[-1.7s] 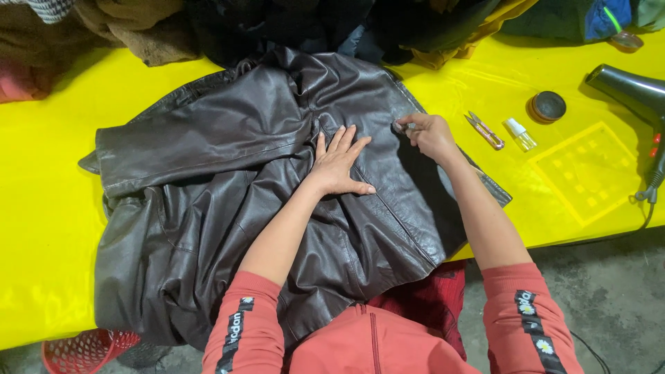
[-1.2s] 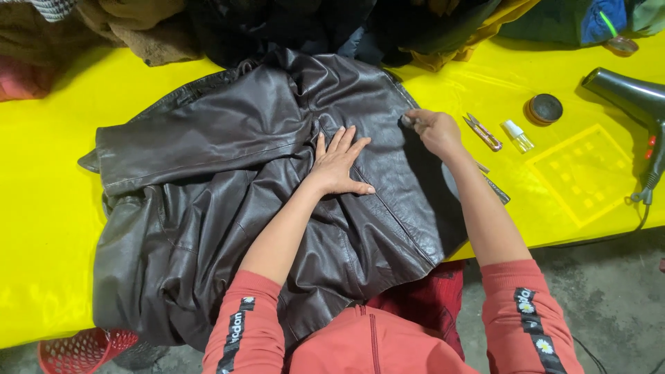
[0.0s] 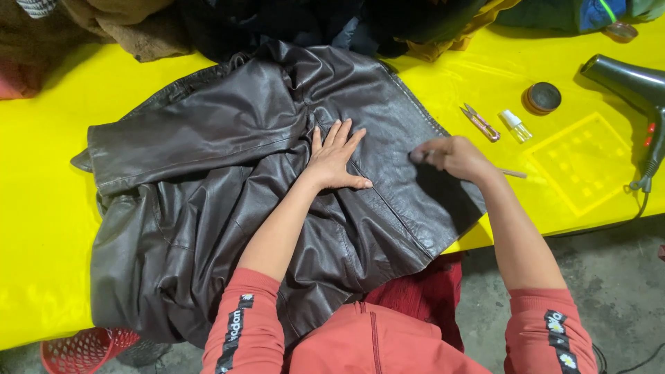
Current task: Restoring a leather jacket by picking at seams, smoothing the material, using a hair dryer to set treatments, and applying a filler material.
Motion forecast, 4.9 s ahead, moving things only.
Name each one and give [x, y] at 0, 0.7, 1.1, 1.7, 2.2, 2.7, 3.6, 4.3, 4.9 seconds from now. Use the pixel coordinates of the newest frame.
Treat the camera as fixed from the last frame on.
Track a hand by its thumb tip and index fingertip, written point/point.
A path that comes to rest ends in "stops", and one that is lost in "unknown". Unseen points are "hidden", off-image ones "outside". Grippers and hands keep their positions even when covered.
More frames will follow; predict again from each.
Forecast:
wooden-handled dauber: [470, 166] [445, 153] [437, 172] [408, 162] [434, 172] [461, 185] [472, 180] [462, 164] [430, 175]
left hand: [372, 188]/[363, 131] [370, 188]/[361, 130] [370, 189]/[358, 128] [362, 193]/[357, 117] [360, 195]/[364, 126] [372, 183]/[365, 134] stops
right hand: [429, 156]/[417, 147] [407, 137]/[400, 125] [395, 168]/[383, 156] [364, 156]/[352, 149] [388, 176]/[374, 169] [418, 170]/[412, 157] [432, 160]/[425, 147] [426, 144]/[418, 131] [391, 165]/[383, 150]

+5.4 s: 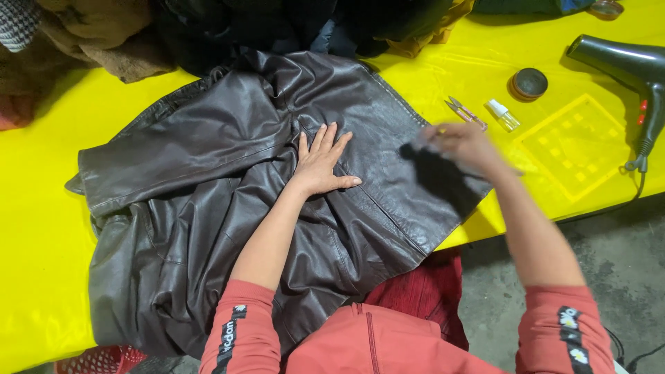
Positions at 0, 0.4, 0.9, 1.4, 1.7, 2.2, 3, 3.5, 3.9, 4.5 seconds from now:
wooden-handled dauber: [472, 155] [563, 121] stops
small clear spray bottle with white top: [503, 115] [503, 115] [503, 115] [507, 104] [440, 105] [418, 125] [389, 153] [405, 138] [412, 126] [401, 136]
right hand: [437, 141]/[428, 129] [546, 92]/[541, 74] [538, 94]/[543, 73] [504, 111]/[507, 97] [433, 115]/[440, 83] [407, 129]/[407, 111] [379, 152]/[374, 145] [396, 138]/[394, 125] [403, 134]/[403, 119] [396, 139]/[391, 127]

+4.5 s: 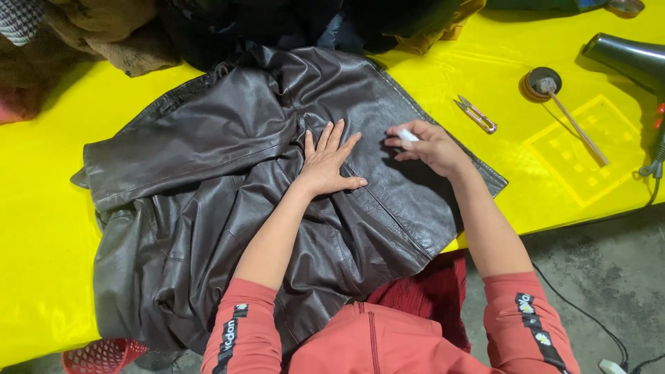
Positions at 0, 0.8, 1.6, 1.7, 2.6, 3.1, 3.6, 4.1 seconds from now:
small clear spray bottle with white top: [408, 137] [421, 126] [421, 124] [399, 142] [434, 127] [403, 141] [402, 130] [398, 140]
right hand: [403, 139]/[399, 126] [417, 127]/[415, 107] [410, 132]/[411, 119] [392, 146]/[390, 131] [431, 126]/[429, 106] [394, 150]/[394, 129] [393, 138]/[396, 123] [387, 149]/[386, 122]

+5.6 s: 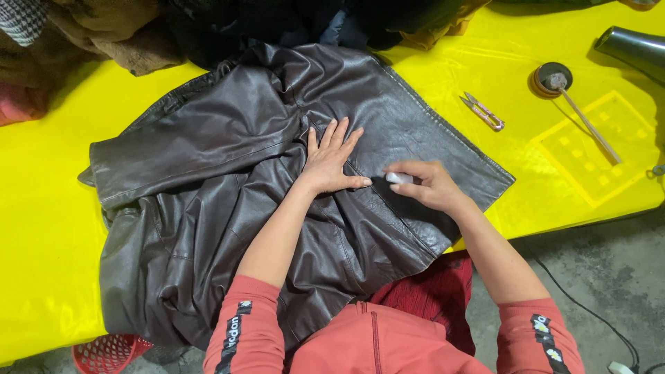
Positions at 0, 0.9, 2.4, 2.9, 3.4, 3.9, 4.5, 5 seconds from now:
small clear spray bottle with white top: [399, 179] [420, 150] [403, 194] [447, 147] [423, 145] [401, 112] [442, 147] [524, 116]
right hand: [390, 186]/[388, 165] [410, 160]/[413, 139] [394, 206]/[383, 191] [434, 155]/[433, 133] [412, 158]/[413, 135] [393, 120]/[397, 104] [433, 154]/[435, 133] [514, 114]/[526, 97]

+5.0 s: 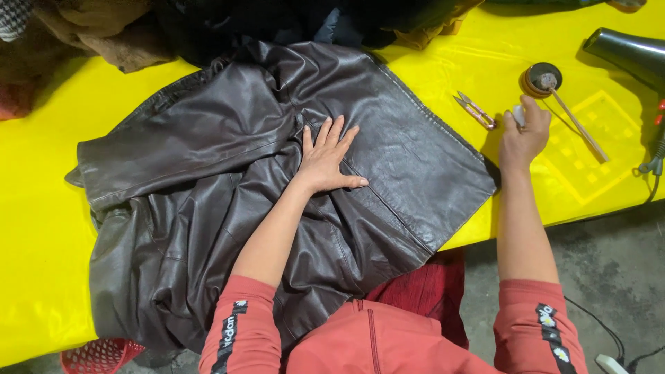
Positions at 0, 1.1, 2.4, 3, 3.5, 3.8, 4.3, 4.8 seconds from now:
small clear spray bottle with white top: [519, 116] [513, 119] hidden [513, 129] stops
metal thread snips: [475, 110] [475, 110] [475, 110] [477, 109] [455, 116] [450, 117] [435, 126] [440, 130]
left hand: [367, 185]/[356, 128] [367, 188]/[353, 129] [366, 189]/[356, 128] [367, 190]/[357, 129] [381, 166]/[374, 126] [415, 146]/[413, 134] [418, 139]/[413, 143] [409, 139]/[408, 146]
right hand: [510, 114]/[522, 98] [507, 118]/[517, 102] [505, 107]/[513, 97] [471, 106]/[474, 104] [439, 125]/[444, 117] [438, 129]/[444, 129] [422, 141]/[424, 137] [427, 136]/[418, 121]

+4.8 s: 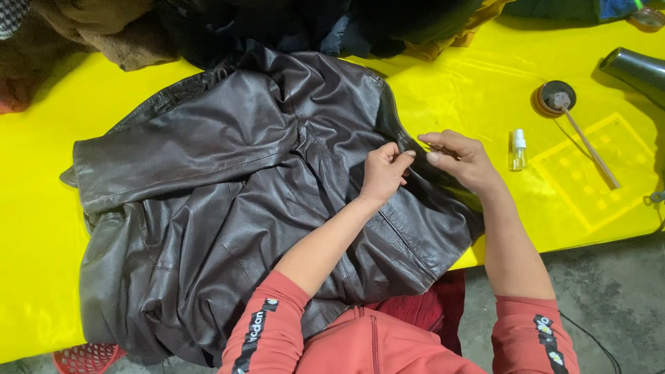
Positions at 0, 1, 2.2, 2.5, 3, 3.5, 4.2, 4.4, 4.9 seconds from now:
right hand: [429, 154]/[421, 138] [422, 153]/[422, 143] [429, 139]/[433, 150] [428, 162]/[428, 157] [424, 150]/[423, 152] [433, 143]/[430, 126] [420, 161]/[419, 145] [419, 160]/[418, 145] [434, 146]/[431, 135]

